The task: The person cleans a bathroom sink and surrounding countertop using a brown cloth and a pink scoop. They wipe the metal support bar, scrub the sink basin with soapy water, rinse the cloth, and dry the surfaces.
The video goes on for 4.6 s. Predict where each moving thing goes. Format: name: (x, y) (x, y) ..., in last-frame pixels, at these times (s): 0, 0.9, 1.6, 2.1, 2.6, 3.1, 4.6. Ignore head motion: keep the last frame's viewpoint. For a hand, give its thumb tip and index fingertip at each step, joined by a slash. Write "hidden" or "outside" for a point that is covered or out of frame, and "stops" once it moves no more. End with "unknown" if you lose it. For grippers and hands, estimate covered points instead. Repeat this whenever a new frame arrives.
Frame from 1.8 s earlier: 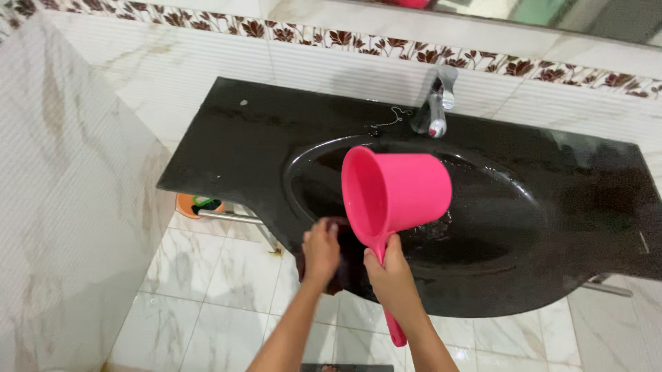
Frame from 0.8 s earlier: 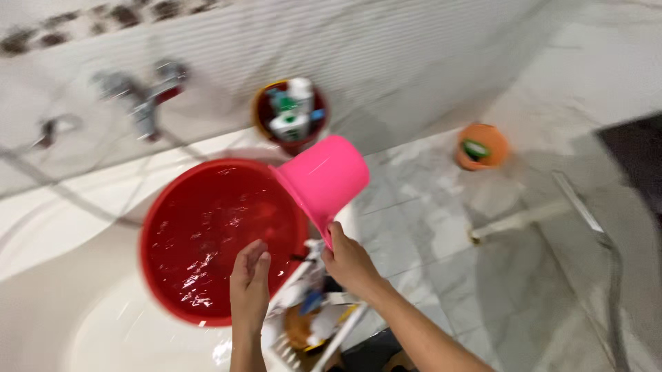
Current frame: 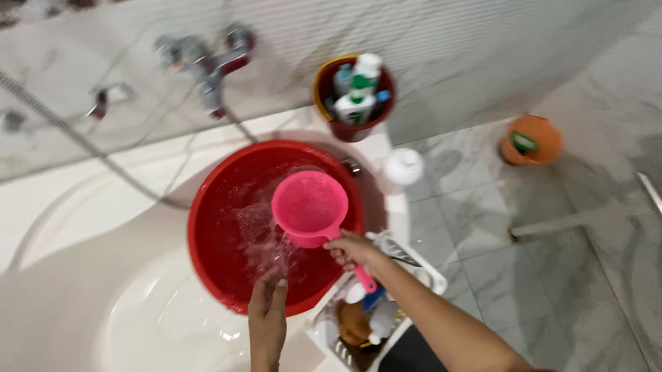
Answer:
pink plastic scoop: (311, 210) outside outside outside outside outside (550, 318)
left hand: (282, 280)/(282, 268) outside outside outside outside outside outside/(526, 366)
right hand: (329, 247)/(338, 231) outside outside outside outside outside outside

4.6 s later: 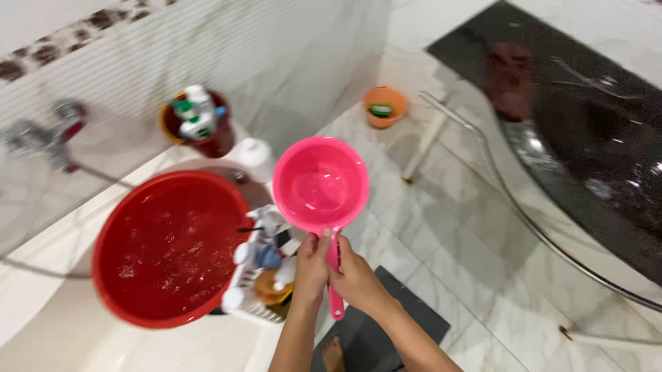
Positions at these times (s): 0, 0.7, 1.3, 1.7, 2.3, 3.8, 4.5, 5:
pink plastic scoop: (321, 188) (185, 262) hidden hidden hidden hidden hidden hidden
brown cloth: (509, 81) (509, 81) (509, 81) (485, 97) (541, 187) outside (637, 326) (618, 316)
left hand: (325, 229)/(334, 226) (204, 262)/(178, 263) (383, 173)/(376, 162) (435, 157)/(429, 150) (526, 177)/(517, 164) outside (621, 306)/(622, 301) (634, 325)/(620, 316)
right hand: (326, 266)/(330, 236) (253, 293)/(252, 281) (430, 145)/(430, 138) (463, 91)/(483, 76) (530, 193)/(548, 179) outside (640, 347)/(648, 348) (559, 318)/(586, 305)

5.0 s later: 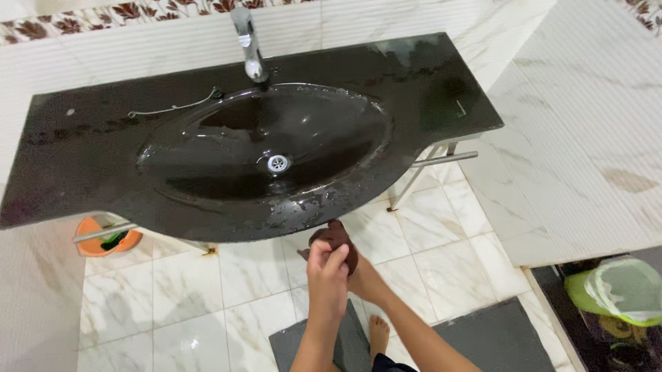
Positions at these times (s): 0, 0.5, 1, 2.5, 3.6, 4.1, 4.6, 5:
brown cloth: (336, 246) (332, 262) (376, 272) (451, 178) (439, 198) (412, 211) (229, 287) (117, 297)
left hand: (341, 249)/(334, 249) (315, 266)/(302, 269) (363, 232)/(374, 240) (447, 177)/(456, 199) (443, 208)/(438, 212) (418, 233)/(394, 217) (233, 256)/(205, 224) (95, 283)/(60, 265)
right hand: (330, 273)/(335, 239) (363, 251)/(358, 239) (390, 292)/(377, 285) (462, 140)/(426, 161) (403, 184)/(413, 187) (412, 184)/(401, 191) (287, 260)/(280, 240) (143, 236)/(140, 225)

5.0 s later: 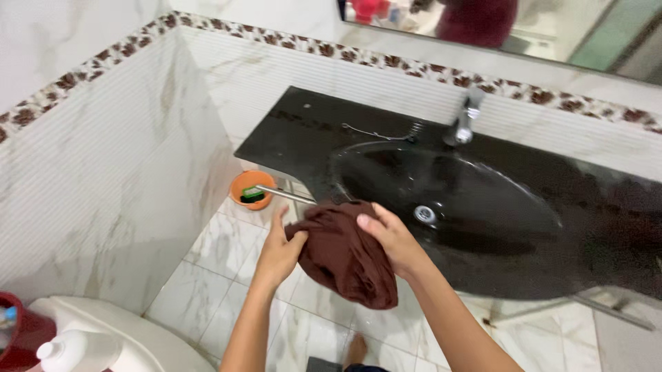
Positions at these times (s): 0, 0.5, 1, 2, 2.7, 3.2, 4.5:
brown cloth: (346, 251) (312, 172) (298, 113) (296, 114) (306, 128) (354, 187) (313, 127)
black drain plug with metal chain: (381, 135) (381, 135) (381, 135) (381, 135) (378, 136) (396, 148) (241, 116)
left hand: (308, 229)/(291, 204) (292, 163)/(307, 185) (302, 104)/(296, 76) (282, 88)/(291, 89) (345, 134)/(348, 136) (374, 135)/(373, 138) (217, 115)/(217, 118)
right hand: (361, 218)/(350, 208) (313, 143)/(322, 105) (317, 114)/(304, 120) (333, 107)/(337, 112) (299, 138)/(312, 125) (339, 196)/(355, 181) (303, 125)/(314, 113)

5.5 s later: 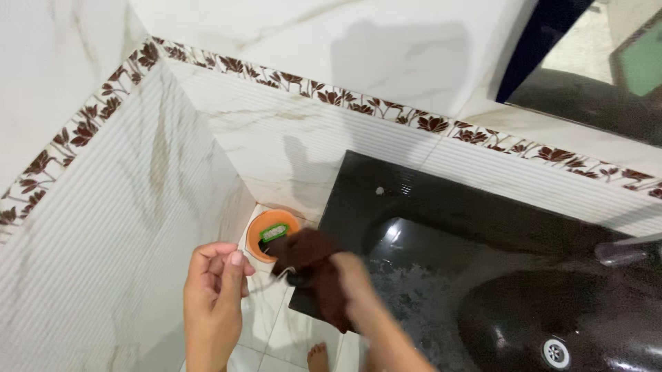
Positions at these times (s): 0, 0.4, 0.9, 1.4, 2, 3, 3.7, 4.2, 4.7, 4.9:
brown cloth: (319, 271) (434, 234) (307, 269) (387, 201) (303, 255) (546, 272) (628, 275) outside outside outside
black drain plug with metal chain: (279, 279) (289, 251) (299, 223) (307, 200) (309, 219) outside hidden hidden hidden outside
left hand: (237, 256)/(238, 251) (261, 257)/(261, 251) (258, 231)/(256, 226) (264, 190)/(262, 188) (282, 188)/(281, 184) (572, 284)/(564, 276) outside outside outside outside
right hand: (333, 256)/(317, 253) (422, 230)/(445, 210) (319, 235)/(318, 225) (388, 189)/(396, 174) (308, 246)/(313, 226) (542, 288)/(557, 270) (625, 269)/(640, 250) outside outside outside

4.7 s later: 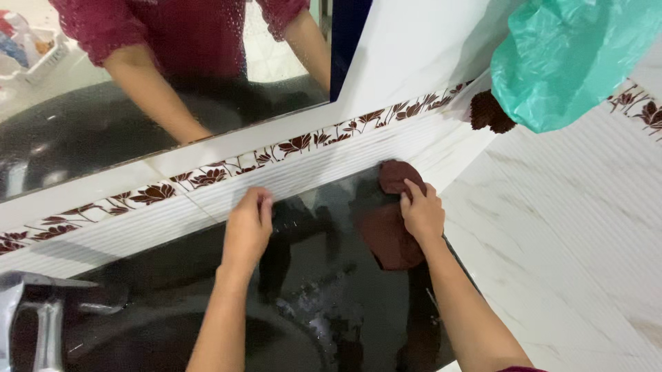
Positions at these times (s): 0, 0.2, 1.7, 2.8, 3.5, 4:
brown cloth: (395, 217) (413, 218) outside outside outside outside
left hand: (269, 199)/(267, 195) (279, 218)/(277, 214) outside outside outside outside
right hand: (404, 197)/(408, 181) (429, 196)/(433, 182) outside outside outside outside

